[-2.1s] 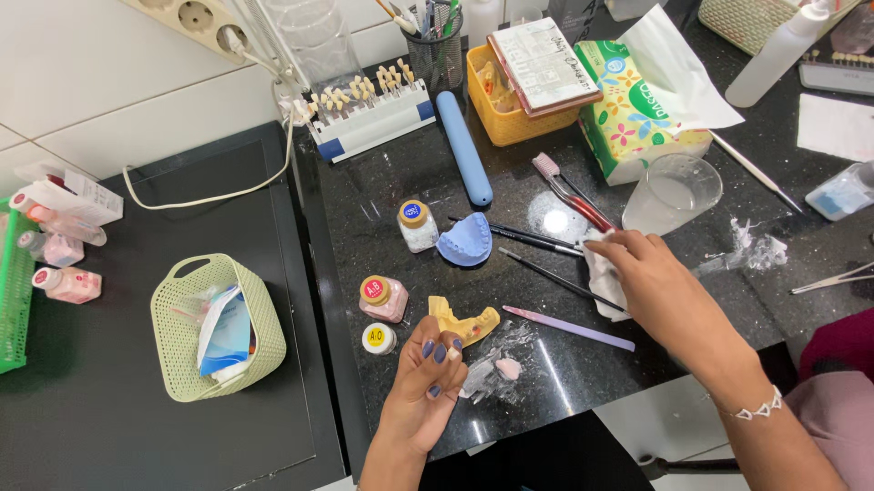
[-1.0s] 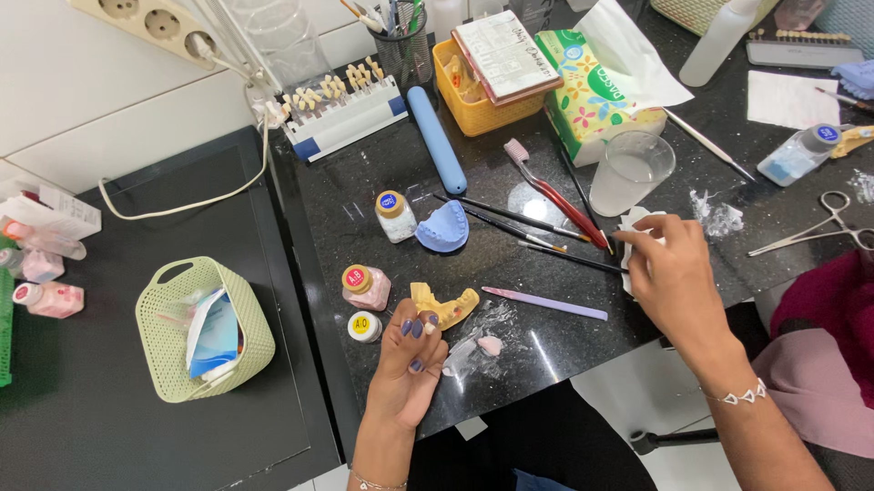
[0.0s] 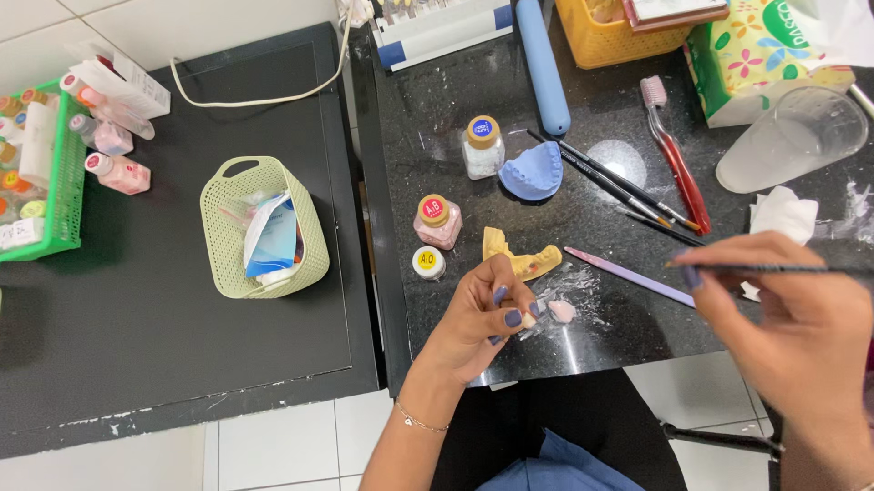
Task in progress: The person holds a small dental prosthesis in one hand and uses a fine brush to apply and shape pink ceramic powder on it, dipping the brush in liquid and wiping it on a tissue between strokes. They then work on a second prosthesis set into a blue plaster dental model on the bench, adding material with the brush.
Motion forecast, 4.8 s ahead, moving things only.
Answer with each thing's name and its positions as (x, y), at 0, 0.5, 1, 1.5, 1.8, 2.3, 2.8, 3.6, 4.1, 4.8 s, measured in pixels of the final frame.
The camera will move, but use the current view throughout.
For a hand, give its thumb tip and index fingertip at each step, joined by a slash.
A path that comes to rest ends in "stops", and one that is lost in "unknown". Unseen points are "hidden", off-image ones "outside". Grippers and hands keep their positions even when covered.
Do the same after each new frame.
small ivory dental crown: (529, 321) (550, 365) (548, 366) (551, 371) (556, 373) (557, 363) (581, 347) (591, 341) (599, 345) (599, 356)
black brush with yellow bristles: (778, 269) (697, 364) (701, 348) (703, 354) (695, 401) (699, 393) (714, 401) (691, 428) (693, 432) (743, 436)
left hand: (522, 317)/(493, 296) (540, 360)/(512, 326) (538, 360)/(512, 325) (541, 367)/(513, 329) (547, 369)/(514, 334) (548, 360)/(516, 326) (567, 337)/(528, 330) (578, 332)/(538, 328) (584, 338)/(543, 333) (583, 345)/(546, 340)
right hand: (702, 283)/(697, 261) (630, 367)/(608, 362) (626, 364)/(609, 348) (632, 367)/(611, 357) (629, 389)/(614, 378) (632, 374)/(617, 366) (684, 389)/(689, 363) (652, 402)/(656, 393) (660, 411)/(664, 401) (711, 416)/(723, 407)

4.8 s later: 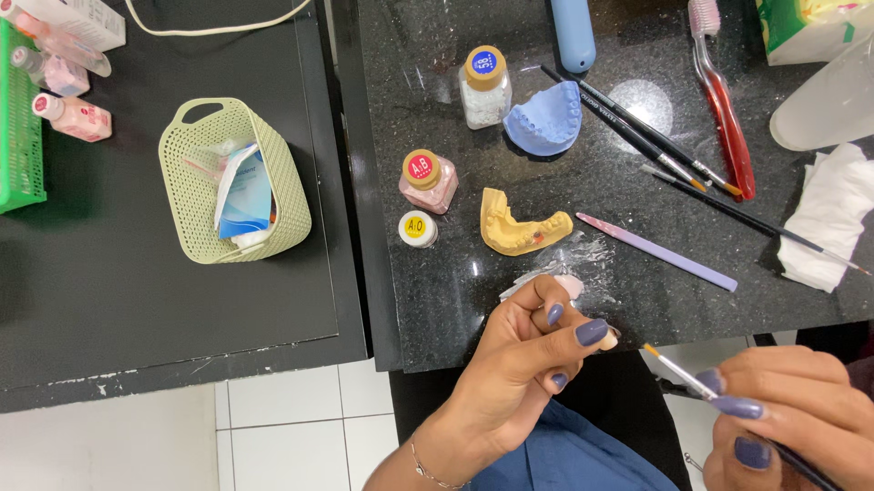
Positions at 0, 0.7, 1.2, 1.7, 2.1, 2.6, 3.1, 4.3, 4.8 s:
small ivory dental crown: (608, 341) (566, 392) (536, 438) (523, 449) (518, 442) (576, 388) (598, 344) (530, 279) (544, 231)
black brush with yellow bristles: (767, 442) (822, 374) (761, 449) (677, 466) (661, 464) (732, 428) (752, 378) (707, 243) (653, 255)
left hand: (590, 329)/(548, 319) (555, 377)/(526, 341) (523, 407)/(526, 386) (513, 415)/(523, 393) (510, 413)/(518, 394) (561, 386)/(532, 359) (580, 339)/(547, 323) (516, 278)/(482, 277) (529, 209)/(490, 211)
right hand: (729, 409)/(743, 400) (813, 389)/(803, 388) (780, 442)/(744, 422) outside/(679, 471) (675, 485)/(662, 469) (705, 410)/(709, 384) (726, 369)/(721, 360) (679, 256)/(715, 272) (604, 262)/(602, 234)

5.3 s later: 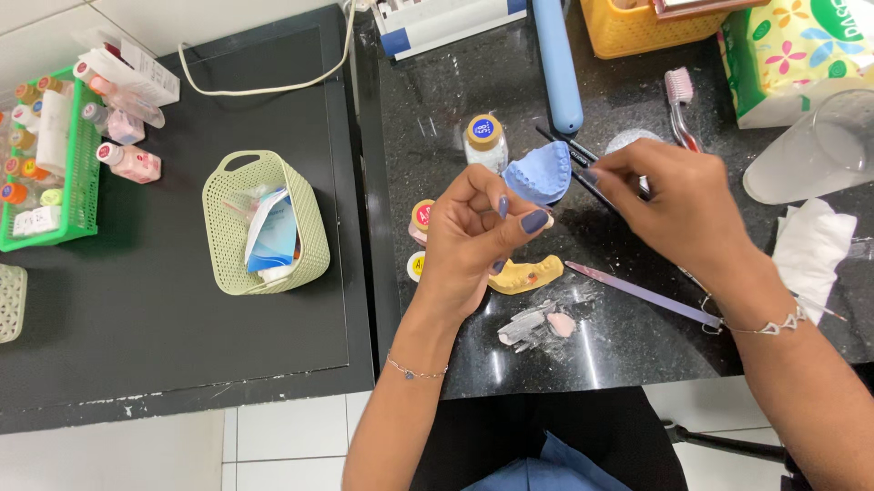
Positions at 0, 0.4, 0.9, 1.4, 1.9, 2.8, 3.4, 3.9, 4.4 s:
small ivory dental crown: (549, 222) (553, 226) (541, 230) (531, 223) (526, 224) (526, 226) (525, 221) (535, 226) (544, 230)
black brush with yellow bristles: (628, 218) (638, 233) (625, 232) (631, 237) (626, 243) stops
left hand: (534, 216)/(499, 208) (536, 233)/(509, 228) (534, 235)/(513, 245) (524, 229)/(508, 239) (520, 229)/(500, 239) (518, 233)/(500, 241) (518, 228)/(499, 234) (528, 233)/(513, 238) (536, 234)/(517, 242)
right hand: (594, 180)/(600, 171) (600, 183)/(630, 191) (578, 215)/(623, 211) (581, 206)/(611, 206) (576, 202)/(603, 202) (568, 202)/(594, 202) (615, 157)/(637, 163) (697, 203)/(694, 183) (723, 268)/(718, 241)

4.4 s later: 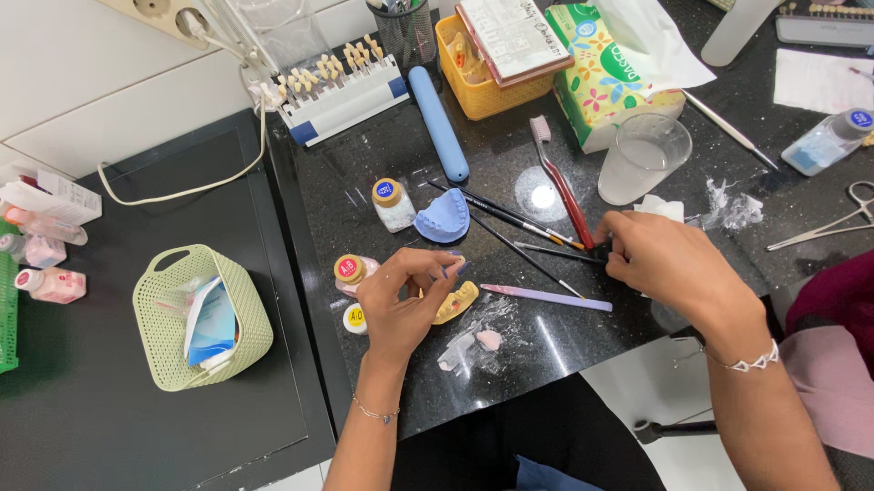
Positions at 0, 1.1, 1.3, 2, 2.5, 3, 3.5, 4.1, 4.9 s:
thin black fine-tipped brush: (590, 258) (768, 100) (727, 108) (768, 223) (775, 219) (777, 228) (779, 228) (773, 231) (749, 224)
left hand: (456, 266)/(439, 276) (461, 264)/(435, 288) (461, 264)/(435, 287) (458, 262)/(435, 283) (455, 260)/(432, 283) (454, 260)/(431, 282) (454, 261)/(430, 285) (444, 260)/(419, 283) (441, 261)/(416, 284)
right hand: (617, 262)/(607, 241) (726, 128)/(731, 125) (701, 142)/(708, 135) (777, 221)/(765, 230) (768, 216)/(765, 231) (778, 229)/(760, 225) (785, 224)/(762, 228) (774, 225)/(753, 228) (728, 227)/(851, 212)

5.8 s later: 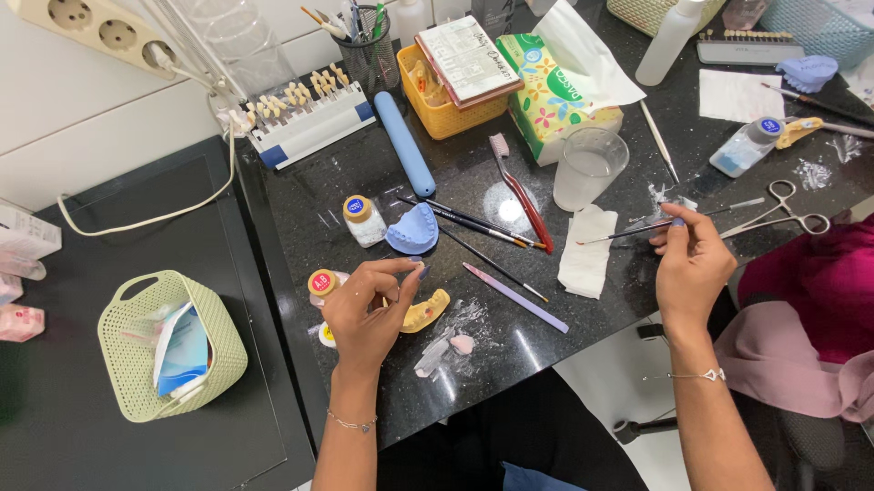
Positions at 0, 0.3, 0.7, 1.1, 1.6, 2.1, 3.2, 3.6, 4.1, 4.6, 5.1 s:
thin black fine-tipped brush: (669, 224) (656, 227) (644, 238) (643, 239) (645, 239) (644, 239) (646, 238) (644, 237) (670, 212) (501, 195) (531, 228)
folded white tissue: (587, 251) (577, 255) (570, 249) stops
left hand: (418, 271)/(393, 296) (415, 270)/(391, 296) (412, 271)/(388, 296) (411, 271)/(387, 296) (408, 270)/(387, 294) (410, 269)/(388, 294) (418, 271)/(392, 303) (423, 271)/(401, 299) (431, 272)/(405, 303) (429, 274)/(400, 311) (435, 282)/(408, 311)
right hand: (678, 221)/(664, 207) (666, 221)/(652, 209) (657, 222)/(641, 215) (655, 224)/(640, 218) (654, 224)/(640, 218) (654, 224)/(639, 218) (647, 223)/(640, 224) (615, 250)/(616, 233) (656, 224)/(686, 217) (481, 183)/(488, 173) (465, 202)/(458, 199)

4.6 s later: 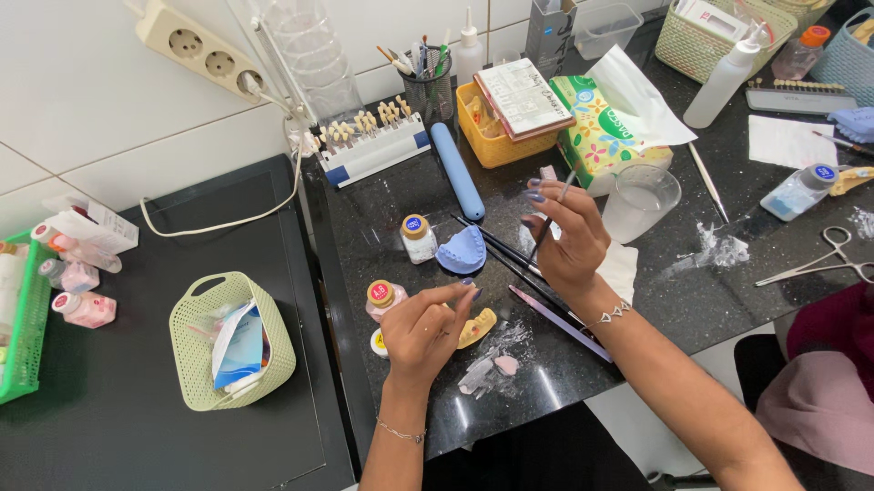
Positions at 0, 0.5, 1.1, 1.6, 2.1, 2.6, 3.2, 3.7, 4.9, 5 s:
thin black fine-tipped brush: (549, 222) (574, 256) (556, 243) (551, 239) (543, 234) (541, 236) (536, 235) stops
right hand: (530, 210)/(538, 202) (511, 227)/(504, 224) (501, 222)/(495, 222) (500, 223)/(495, 223) (499, 223)/(494, 225) (497, 225)/(493, 227) (494, 226)/(490, 229) stops

